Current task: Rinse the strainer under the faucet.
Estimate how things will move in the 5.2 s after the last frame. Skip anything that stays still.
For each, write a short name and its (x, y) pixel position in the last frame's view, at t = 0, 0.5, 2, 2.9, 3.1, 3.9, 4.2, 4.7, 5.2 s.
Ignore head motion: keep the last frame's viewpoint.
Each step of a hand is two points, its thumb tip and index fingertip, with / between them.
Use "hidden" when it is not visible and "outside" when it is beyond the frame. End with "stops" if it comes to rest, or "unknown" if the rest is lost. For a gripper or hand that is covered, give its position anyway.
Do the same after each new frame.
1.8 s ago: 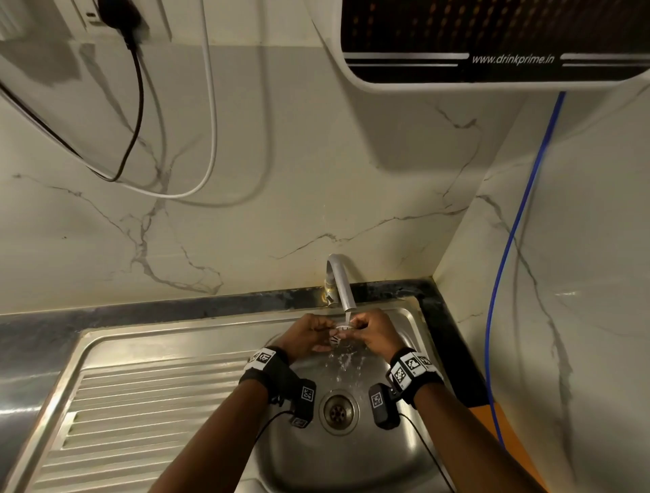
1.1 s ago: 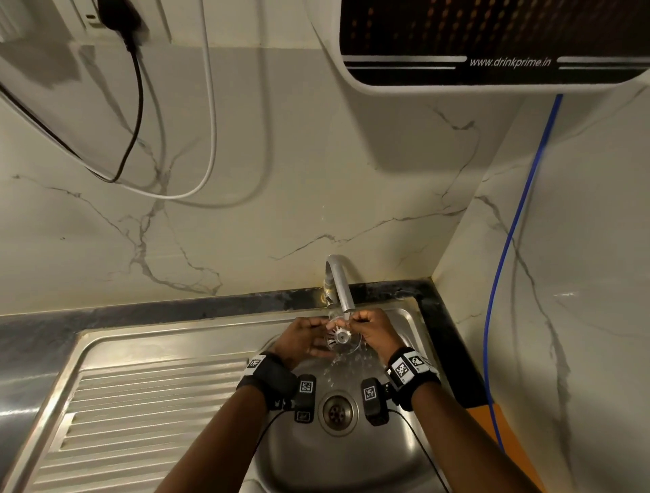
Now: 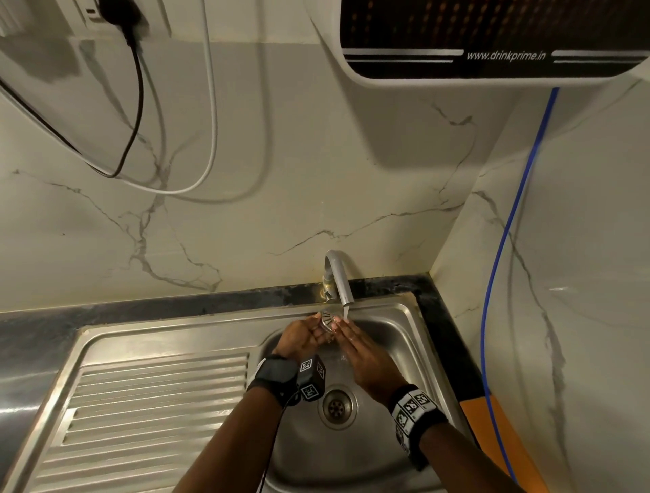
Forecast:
round metal sink strainer: (328, 323) (340, 330) (340, 340) (341, 332) (338, 328) (344, 328) (339, 329) (345, 330) (344, 363)
left hand: (318, 317)/(331, 317) (329, 312)/(329, 329) (334, 339)/(335, 338) (335, 319)/(336, 322) (321, 321)/(328, 326) (328, 320)/(333, 326) (327, 328)/(330, 329) (335, 324)/(336, 332) (335, 351)/(331, 356)
right hand: (352, 352)/(337, 325) (346, 321)/(347, 329) (351, 336)/(345, 331) (346, 322)/(343, 325) (351, 320)/(347, 324) (346, 311)/(350, 331) (340, 334)/(340, 330) (348, 317)/(351, 332) (357, 360)/(356, 362)

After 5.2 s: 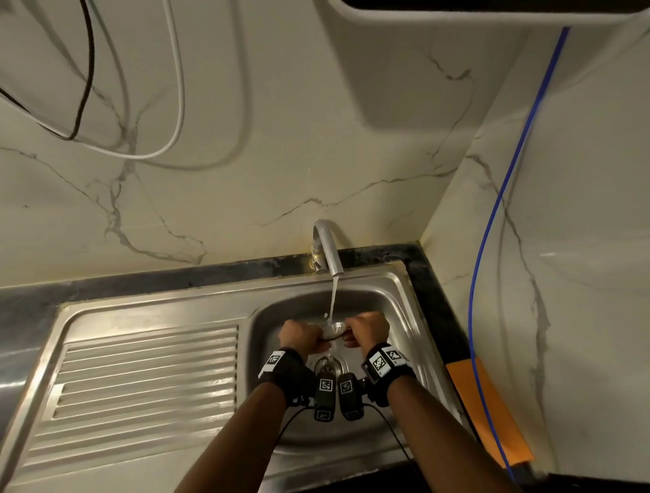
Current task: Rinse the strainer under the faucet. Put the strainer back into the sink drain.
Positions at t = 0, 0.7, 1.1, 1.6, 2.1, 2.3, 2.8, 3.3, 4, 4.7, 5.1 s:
round metal sink strainer: (334, 331) (338, 337) (338, 351) (340, 349) (333, 368) (330, 372) stops
left hand: (325, 321)/(321, 325) (324, 341)/(327, 343) (325, 356)/(329, 358) (325, 355)/(329, 359) (319, 369)/(321, 372) (318, 379)/(317, 381) (317, 380)/(320, 373) (313, 376)/(315, 371) (314, 350)/(316, 344) (317, 264)/(314, 266) (313, 267)/(313, 269)
right hand: (347, 328)/(346, 331) (347, 340)/(351, 343) (350, 342)/(350, 347) (351, 349)/(352, 352) (348, 373)/(350, 375) (344, 367)/(346, 368) (347, 366)/(347, 365) (345, 368)/(345, 367) (345, 343)/(343, 345) (334, 323)/(334, 324) (327, 318)/(329, 320)

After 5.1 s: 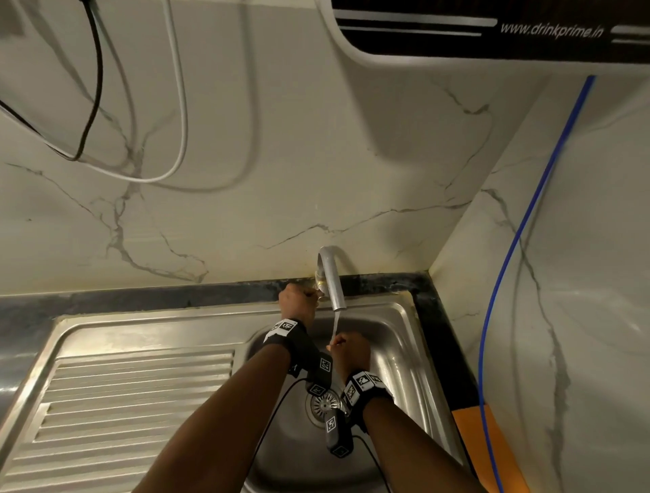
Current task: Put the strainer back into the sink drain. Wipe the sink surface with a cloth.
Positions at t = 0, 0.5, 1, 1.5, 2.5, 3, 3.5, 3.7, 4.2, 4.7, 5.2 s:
orange cloth: (489, 449) (489, 449) (489, 449) (489, 449) (495, 453) (439, 474) outside outside outside outside outside
left hand: (316, 295)/(316, 297) (319, 295)/(319, 301) (320, 325)/(321, 328) (407, 405)/(410, 395) (409, 480)/(420, 477) (415, 465)/(412, 482) outside outside outside outside outside
right hand: (327, 349)/(329, 353) (328, 345)/(329, 351) (345, 355)/(348, 364) (448, 442)/(440, 440) (482, 488)/outside (448, 469)/(448, 468) outside/(378, 454) outside/(369, 463) outside/(380, 477) outside outside

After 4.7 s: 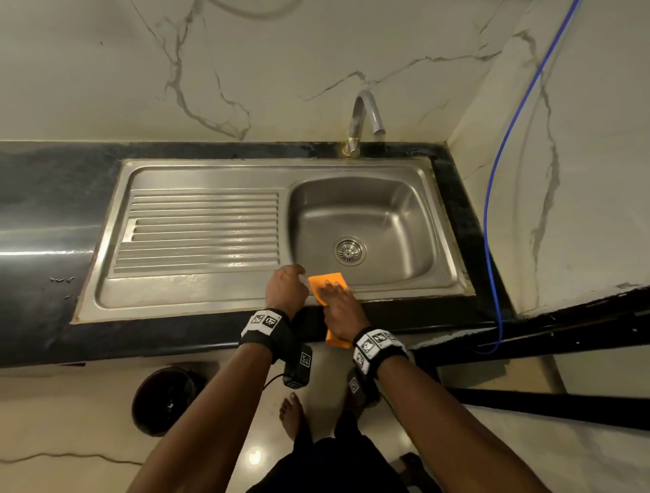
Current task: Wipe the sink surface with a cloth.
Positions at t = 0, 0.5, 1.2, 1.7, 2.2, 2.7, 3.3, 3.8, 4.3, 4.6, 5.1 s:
orange cloth: (332, 302) (335, 302) (323, 294) (383, 296) (449, 286) (447, 264) (445, 254) (330, 287) (294, 258) (284, 219) (280, 221)
left hand: (299, 284)/(304, 274) (292, 293)/(297, 282) (284, 295)/(280, 287) (337, 291)/(337, 283) (356, 288)/(357, 276) (379, 282)/(378, 278) (378, 280)/(376, 280) (293, 265)/(299, 262) (255, 271)/(264, 262) (250, 268)/(252, 250) (242, 267)/(243, 253)
right hand: (328, 306)/(320, 285) (339, 312)/(327, 286) (324, 318)/(314, 286) (371, 316)/(366, 285) (449, 301)/(441, 275) (438, 278)/(439, 254) (440, 268)/(432, 247) (323, 296)/(309, 280) (296, 265)/(279, 234) (284, 230)/(274, 209) (294, 241)/(274, 221)

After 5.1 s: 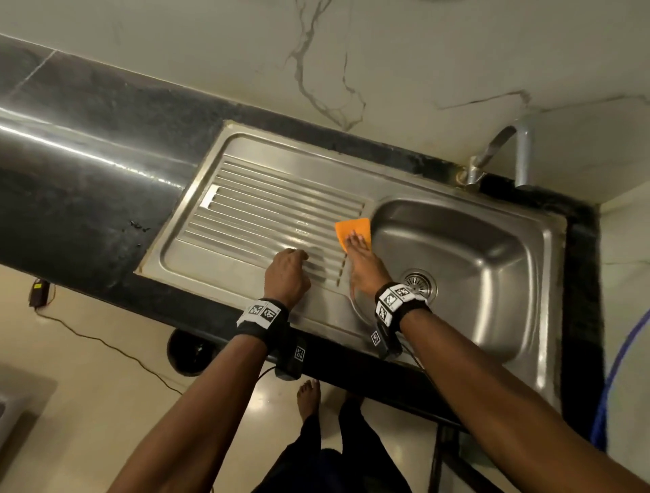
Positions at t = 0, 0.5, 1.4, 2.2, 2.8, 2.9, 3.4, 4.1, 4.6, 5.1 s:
orange cloth: (354, 239) (349, 317) (368, 203) (445, 209) (396, 194) (414, 197) (521, 233) (420, 202) (548, 248) (523, 234)
left hand: (299, 279)/(305, 262) (319, 272)/(325, 263) (336, 260)/(342, 251) (355, 256)/(360, 246) (358, 259)/(357, 238) (362, 257)/(362, 242) (352, 267)/(356, 253) (357, 264)/(351, 237) stops
right hand: (362, 267)/(349, 236) (375, 348)/(335, 322) (377, 221)/(354, 192) (425, 237)/(449, 202) (395, 210)/(379, 184) (408, 210)/(393, 184) (504, 248)/(520, 217) (414, 221)/(404, 191) (529, 250)/(534, 237) (498, 239)/(525, 221)

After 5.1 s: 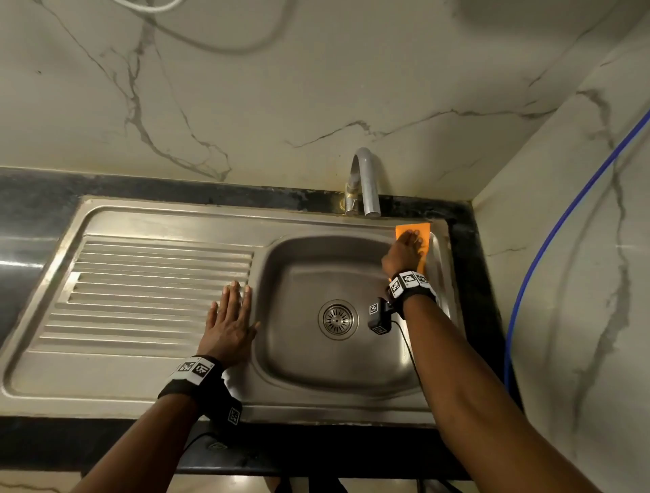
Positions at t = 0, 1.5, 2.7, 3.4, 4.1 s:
orange cloth: (412, 245) (369, 236) (409, 247) (449, 268) (463, 363)
right hand: (392, 256)/(411, 233) (382, 251)/(370, 231) (415, 250)/(398, 239) (434, 272)/(422, 248) (448, 370)/(436, 336)

